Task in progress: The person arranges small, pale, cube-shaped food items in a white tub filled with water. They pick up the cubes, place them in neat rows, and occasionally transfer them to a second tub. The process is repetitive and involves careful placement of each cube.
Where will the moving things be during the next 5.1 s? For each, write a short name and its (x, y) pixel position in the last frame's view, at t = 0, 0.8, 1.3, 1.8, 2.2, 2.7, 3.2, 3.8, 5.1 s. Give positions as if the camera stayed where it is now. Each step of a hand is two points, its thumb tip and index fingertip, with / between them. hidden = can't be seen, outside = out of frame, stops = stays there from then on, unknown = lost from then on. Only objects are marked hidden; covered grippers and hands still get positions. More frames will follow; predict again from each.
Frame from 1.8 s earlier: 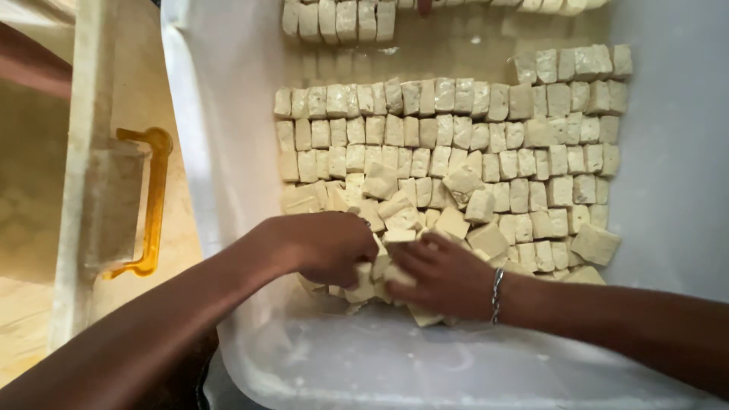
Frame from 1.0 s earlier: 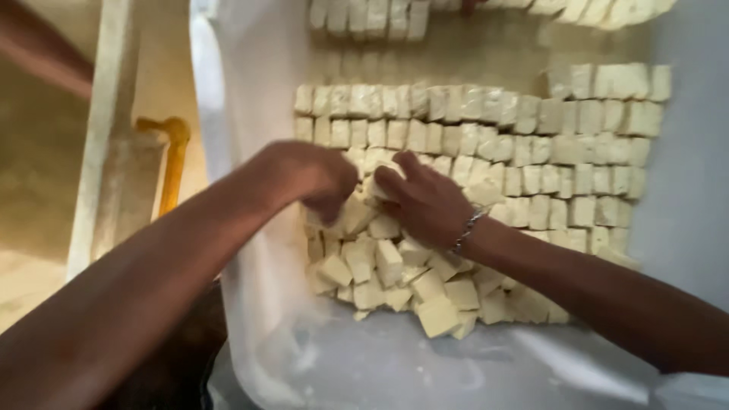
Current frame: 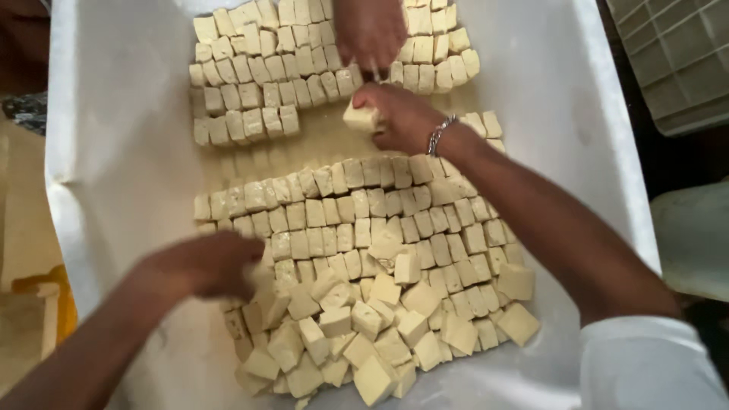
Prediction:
small bunch of tofu cubes: (361, 116) (350, 114) (359, 147) (366, 150) (355, 141) (368, 137) hidden hidden hidden
pale tofu cube: (262, 280) hidden hidden hidden (346, 147) hidden hidden (344, 149) (344, 149)
stack of tofu cubes: hidden hidden hidden hidden hidden hidden hidden (404, 292) (435, 306)
left hand: (254, 295)/(263, 254) (357, 131)/(346, 137) (349, 129)/(344, 145) (356, 133)/(354, 136) (345, 132)/(346, 131) (351, 136)/(349, 134) (372, 164)/(374, 160) (360, 331)/(358, 321) (378, 387)/(384, 378)
right hand: (369, 141)/(353, 108) (360, 141)/(351, 121) (370, 158)/(350, 130) (367, 163)/(360, 127) (359, 141)/(364, 133) (368, 158)/(367, 148) (415, 274)/(389, 264) (428, 317)/(406, 290) (446, 334)/(435, 305)

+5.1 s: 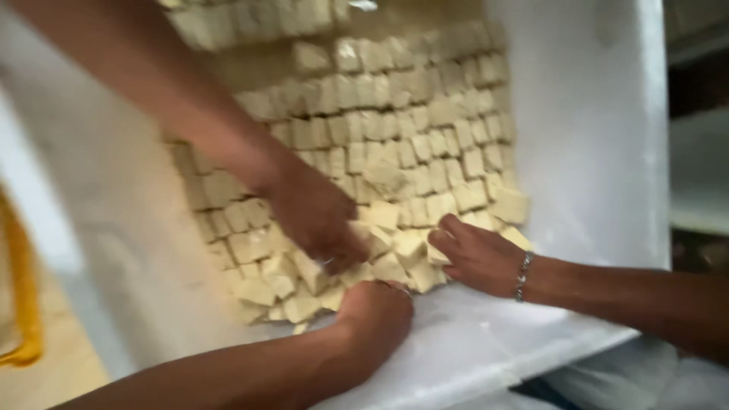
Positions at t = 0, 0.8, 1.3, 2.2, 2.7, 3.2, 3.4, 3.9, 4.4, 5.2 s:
stack of tofu cubes: (440, 246) (492, 198) (559, 193) (515, 138) (524, 141) (532, 141) (528, 144) stops
pale tofu cube: hidden (402, 300) (438, 195) (420, 182) (356, 115) (311, 67) (297, 52) (308, 50) (320, 48) hidden
left hand: (379, 326)/(385, 317) (397, 327)/(409, 300) (454, 195)/(474, 171) (424, 185)/(426, 160) (270, 55)/(256, 57) (315, 48)/(300, 38) (299, 44)/(290, 39) (323, 47)/(304, 46) (328, 49)/(317, 38) (312, 50)/(295, 24)
right hand: (449, 274)/(440, 245) (480, 231)/(485, 162) (502, 234)/(550, 173) (501, 193)/(542, 74) (504, 195)/(551, 76) (503, 200)/(555, 81) (506, 201)/(551, 83) (504, 210)/(553, 93) (504, 209)/(554, 94) (508, 204)/(555, 95)

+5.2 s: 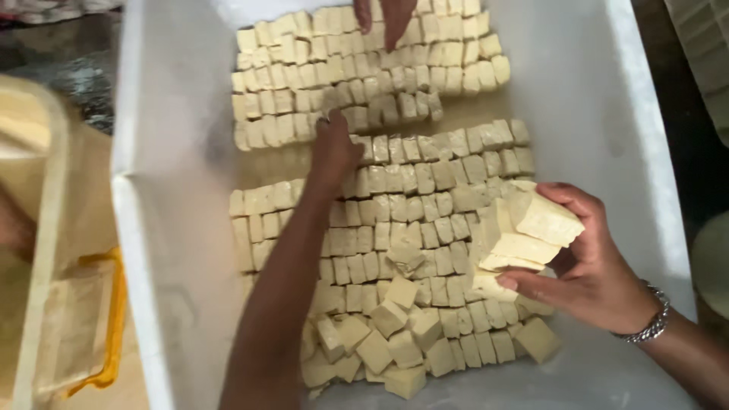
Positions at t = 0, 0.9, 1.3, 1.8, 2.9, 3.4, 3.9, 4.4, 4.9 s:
stack of tofu cubes: (521, 239) (298, 153) (308, 164) (322, 162) (325, 172) stops
stack of tofu cubes: hidden hidden hidden hidden (399, 275) (399, 295) (400, 304) (392, 299) (370, 321)
left hand: (359, 146)/(347, 128) (395, 197)/(382, 171) (285, 153)/(289, 149) (318, 136)/(316, 151) (341, 262)/(338, 259) (334, 318)/(337, 313) (321, 330)/(332, 322) (350, 379)/(351, 368) (344, 357)/(370, 332)
right hand: (515, 283)/(543, 195) (309, 166)/(286, 160) (326, 157)/(297, 153) (324, 162)/(328, 158) (415, 269)/(407, 261) (408, 302)/(418, 285) (411, 317)/(406, 290) (405, 310)/(398, 288) (392, 356)/(386, 336)

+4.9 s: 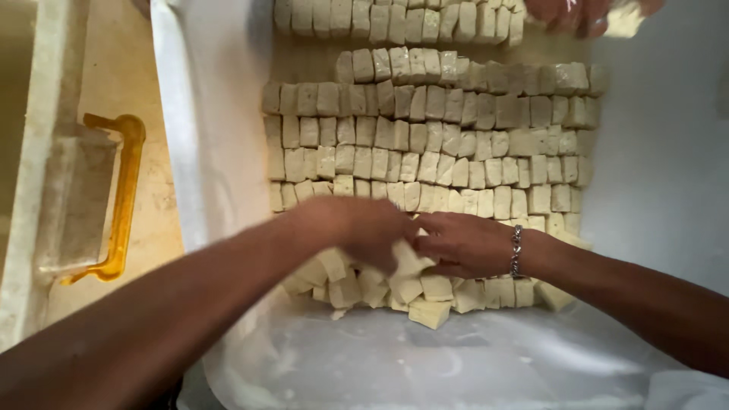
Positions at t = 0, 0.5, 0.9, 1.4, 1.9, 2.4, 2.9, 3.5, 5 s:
stack of tofu cubes: (419, 236) (453, 172) (420, 65) outside (312, 21) (318, 42) (323, 57) (303, 70) hidden
pale tofu cube: (406, 260) (414, 140) (382, 72) hidden hidden hidden hidden hidden hidden
stack of tofu cubes: hidden hidden hidden hidden hidden hidden hidden (385, 211) (573, 85)
left hand: (383, 269)/(406, 250) (413, 159)/(416, 136) outside/(422, 45) outside outside/(300, 5) (309, 13)/(303, 30) (318, 23)/(303, 34) (328, 259)/(333, 246) (554, 44)/(565, 50)
right hand: (426, 277)/(423, 256) (448, 203)/(435, 160) (408, 114)/(417, 46) (311, 47)/outside (283, 60)/(277, 46) (312, 60)/(328, 53) (334, 73)/(329, 58) (390, 221)/(382, 196) (557, 113)/(590, 68)

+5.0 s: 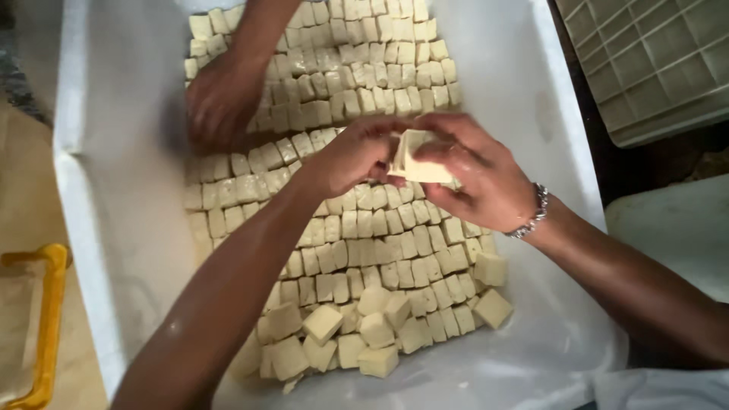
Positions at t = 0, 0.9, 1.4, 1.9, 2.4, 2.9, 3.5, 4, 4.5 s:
stack of tofu cubes: (424, 157) (499, 16) (514, 14) (437, 81) (426, 87) (432, 90) (433, 93) (442, 102) (442, 102)
square tofu piece: (490, 269) (490, 269) (490, 269) (490, 269) (490, 269) (490, 269) (490, 269) (483, 252) (477, 235)
left hand: (403, 129)/(420, 127) outside/(465, 11) (465, 109)/(450, 108) (477, 136)/(457, 115) (481, 142)/(462, 108) (455, 133)/(449, 115) (426, 118)/(412, 105) (418, 155)/(415, 154) (409, 309)/(406, 307)
right hand: (416, 181)/(416, 152) (476, 80)/outside (480, 58)/outside (449, 91)/(419, 82) (428, 109)/(405, 108) (433, 110)/(405, 106) (449, 104)/(446, 104) (484, 248)/(479, 245) (502, 268)/(493, 265)

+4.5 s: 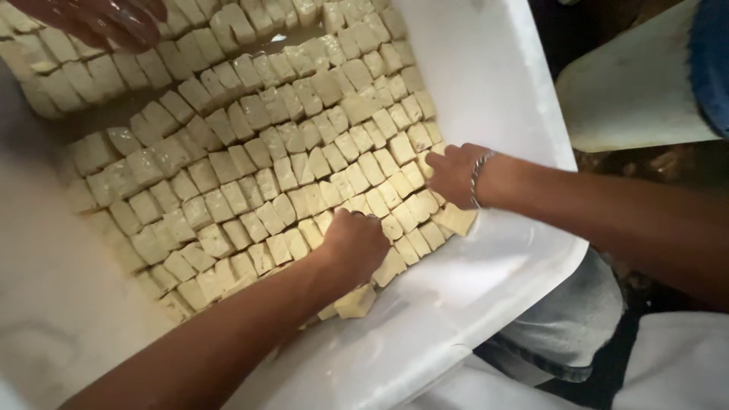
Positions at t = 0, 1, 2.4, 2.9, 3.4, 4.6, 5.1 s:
square tofu piece: (431, 159) hidden (339, 50) (343, 47) outside (275, 43) (278, 47)
square tofu piece: (458, 219) (438, 187) (338, 62) (341, 60) outside hidden hidden
pale tofu cube: (357, 242) (337, 237) (332, 80) (333, 77) (337, 3) hidden hidden
left hand: (367, 255)/(364, 254) (361, 293)/(364, 288) (320, 51)/(343, 45) (316, 49)/(345, 40) outside (344, 87)/(324, 62) (342, 89)/(328, 86)
right hand: (457, 191)/(450, 189) (448, 217)/(435, 192) (335, 69)/(340, 26) (344, 73)/(343, 16) (339, 10)/outside (307, 57)/(265, 52) (303, 57)/(270, 64)

